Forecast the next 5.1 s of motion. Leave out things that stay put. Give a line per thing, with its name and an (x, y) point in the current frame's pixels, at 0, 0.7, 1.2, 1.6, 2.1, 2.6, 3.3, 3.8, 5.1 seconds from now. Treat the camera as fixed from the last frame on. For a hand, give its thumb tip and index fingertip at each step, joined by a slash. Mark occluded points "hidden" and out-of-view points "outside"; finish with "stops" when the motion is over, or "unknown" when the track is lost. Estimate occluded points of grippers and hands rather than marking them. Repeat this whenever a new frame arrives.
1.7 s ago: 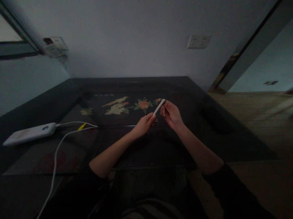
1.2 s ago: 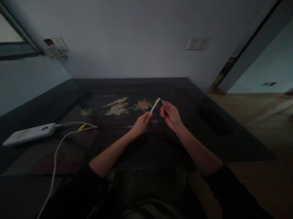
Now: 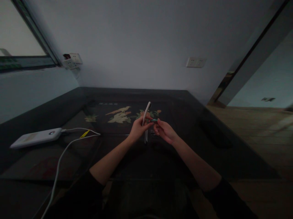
white-handled cleaning brush: (144, 117) (142, 117) (142, 117) (144, 118) (145, 120) (148, 122) (148, 121) (148, 121) (154, 121)
small dark metal nail clipper: (155, 121) (154, 121) (154, 120) (153, 121) (151, 122) (151, 124) (151, 123) (151, 123) (163, 113)
left hand: (153, 123)/(151, 120) (152, 122)/(150, 122) (151, 122)/(149, 120) (153, 124)/(152, 121) (153, 125)/(153, 122) (150, 126)/(152, 124) (150, 126)/(151, 124) (151, 127)/(151, 125) (157, 126)/(154, 131)
right hand: (157, 119)/(154, 126) (157, 118)/(152, 125) (156, 120)/(157, 124) (154, 121)/(155, 126) (154, 121)/(151, 125) (152, 124)/(149, 124) (152, 123)/(148, 124) (152, 123)/(149, 124) (165, 114)/(160, 113)

